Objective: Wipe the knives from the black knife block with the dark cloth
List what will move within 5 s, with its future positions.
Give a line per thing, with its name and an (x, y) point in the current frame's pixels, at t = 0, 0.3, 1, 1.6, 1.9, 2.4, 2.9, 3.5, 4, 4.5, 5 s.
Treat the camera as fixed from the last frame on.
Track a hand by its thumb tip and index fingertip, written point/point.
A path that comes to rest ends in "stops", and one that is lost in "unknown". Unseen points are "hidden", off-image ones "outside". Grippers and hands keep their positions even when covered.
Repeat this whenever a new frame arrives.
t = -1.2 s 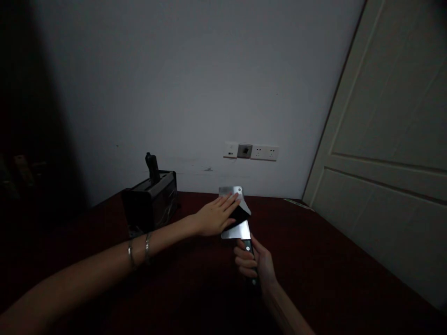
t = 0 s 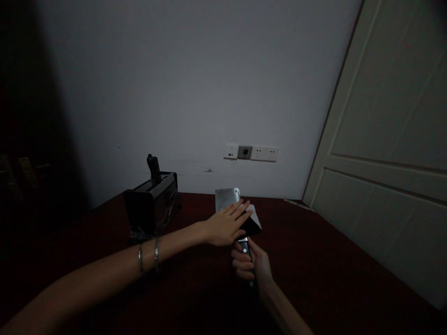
steel cleaver with black handle: (229, 201) (234, 234) (232, 230) (232, 226) (235, 228) (239, 232) (240, 233) (233, 199) (239, 233) (235, 236) (235, 234)
dark cloth with pale side: (251, 221) (246, 208) (240, 200) (229, 195) (233, 206) (235, 218) (235, 221) (245, 222) (244, 215) (246, 214) (247, 209)
left hand: (244, 230)/(251, 209) (242, 219)/(246, 199) (236, 210)/(239, 193) (227, 202)/(228, 186) (228, 214)/(232, 195) (229, 224)/(236, 204) (228, 229)/(236, 208) (238, 234)/(245, 211) (238, 226)/(244, 205) (242, 224)/(246, 204) (244, 220)/(247, 202)

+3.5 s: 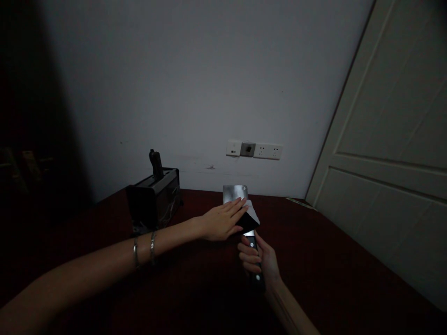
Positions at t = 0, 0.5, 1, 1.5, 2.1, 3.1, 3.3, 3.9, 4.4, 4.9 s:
steel cleaver with black handle: (237, 195) (243, 229) (239, 232) (239, 230) (235, 231) (241, 224) (244, 228) (238, 199) (238, 224) (237, 219)
dark cloth with pale side: (249, 218) (248, 212) (250, 210) (251, 206) (250, 199) (240, 206) (242, 214) (253, 218) (224, 206) (221, 231)
left hand: (242, 230)/(249, 208) (242, 223)/(248, 201) (245, 220)/(250, 201) (248, 217)/(251, 198) (247, 207)/(251, 192) (233, 214)/(240, 197) (236, 224)/(243, 206) (248, 230)/(253, 210) (221, 214)/(225, 200) (219, 233)/(224, 231)

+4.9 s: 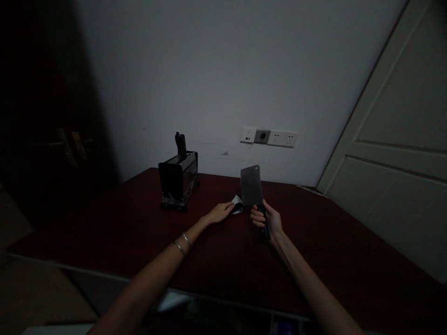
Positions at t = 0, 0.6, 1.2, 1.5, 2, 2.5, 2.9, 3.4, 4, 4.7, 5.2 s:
steel cleaver with black handle: (253, 193) (253, 187) (242, 183) (240, 182) (232, 177) (230, 177) (230, 177) (232, 181) (237, 181) (238, 185) (241, 187)
dark cloth with pale side: (237, 205) (236, 203) (236, 203) (236, 203) (236, 203) (235, 204) (250, 199) (248, 161) (239, 148) (236, 161) (232, 160)
left hand: (235, 206)/(238, 206) (231, 194)/(234, 206) (235, 193)/(242, 208) (233, 192)/(239, 208) (222, 184)/(230, 200) (219, 184)/(222, 198) (220, 185)/(222, 198) (222, 189)/(223, 203) (225, 190)/(227, 206) (226, 192)/(230, 209) (228, 193)/(232, 211)
right hand: (260, 201)/(258, 208) (251, 194)/(246, 201) (238, 193)/(232, 197) (232, 194)/(229, 197) (241, 198)/(234, 204) (231, 215)/(223, 208) (253, 193)/(252, 192) (254, 158)/(251, 154) (242, 155)/(238, 148) (242, 171)/(234, 168) (240, 168)/(230, 165)

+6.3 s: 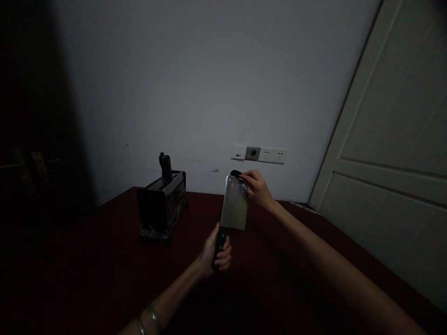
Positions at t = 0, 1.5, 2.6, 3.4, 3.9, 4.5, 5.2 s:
steel cleaver with black handle: (233, 213) (230, 203) (231, 217) (228, 215) (230, 215) (236, 217) (236, 217)
dark cloth with pale side: (238, 177) (227, 216) (225, 204) (220, 201) (221, 191) (232, 186) (236, 196)
right hand: (244, 181)/(236, 176) (240, 218)/(228, 214) (238, 205)/(226, 203) (230, 204)/(221, 201) (230, 197)/(220, 194) (239, 196)/(230, 191) (245, 205)/(235, 200)

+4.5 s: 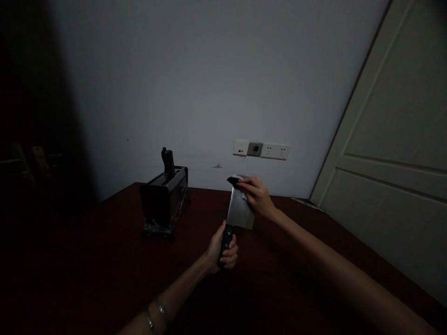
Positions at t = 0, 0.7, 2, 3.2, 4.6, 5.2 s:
steel cleaver with black handle: (239, 213) (239, 212) (232, 202) stops
dark cloth with pale side: (235, 181) (239, 192) (232, 219) (253, 209) (230, 218) (228, 218)
left hand: (224, 221)/(228, 246) (224, 221)/(228, 246) (220, 216)/(223, 239) (236, 228)/(228, 227) (238, 231)/(232, 233) (238, 232)/(233, 235)
right hand: (243, 192)/(234, 187) (248, 201)/(239, 196) (243, 225)/(230, 223) (260, 213)/(251, 206) (240, 228)/(229, 223) (236, 229)/(227, 223)

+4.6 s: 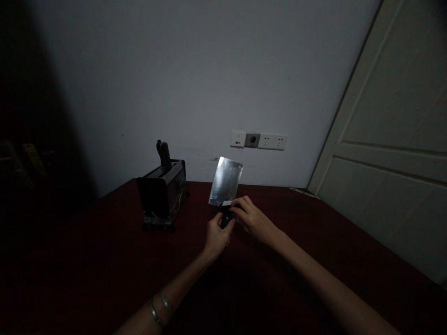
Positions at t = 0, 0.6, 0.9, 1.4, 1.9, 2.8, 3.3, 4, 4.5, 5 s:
steel cleaver with black handle: (224, 190) (227, 190) (225, 190) (218, 189) (226, 185) (225, 190) (236, 175) (204, 169) (132, 108) (130, 121)
dark cloth with pale side: (228, 207) (225, 207) (230, 207) (246, 226) (257, 244) stops
left hand: (236, 219)/(230, 222) (236, 220)/(231, 223) (236, 218)/(232, 220) (230, 210)/(227, 217) (234, 197)/(234, 205) (231, 188)/(235, 198) (222, 157)/(222, 179) (212, 153)/(216, 152) (126, 37)/(140, 57) (130, 79)/(136, 87)
right hand: (238, 215)/(227, 212) (234, 217)/(224, 211) (240, 217)/(231, 212) (255, 230)/(241, 219) (254, 219)/(253, 203) (233, 217)/(223, 203) (242, 164)/(237, 147) (227, 137)/(228, 111) (204, 212)/(203, 205) (199, 228)/(200, 219)

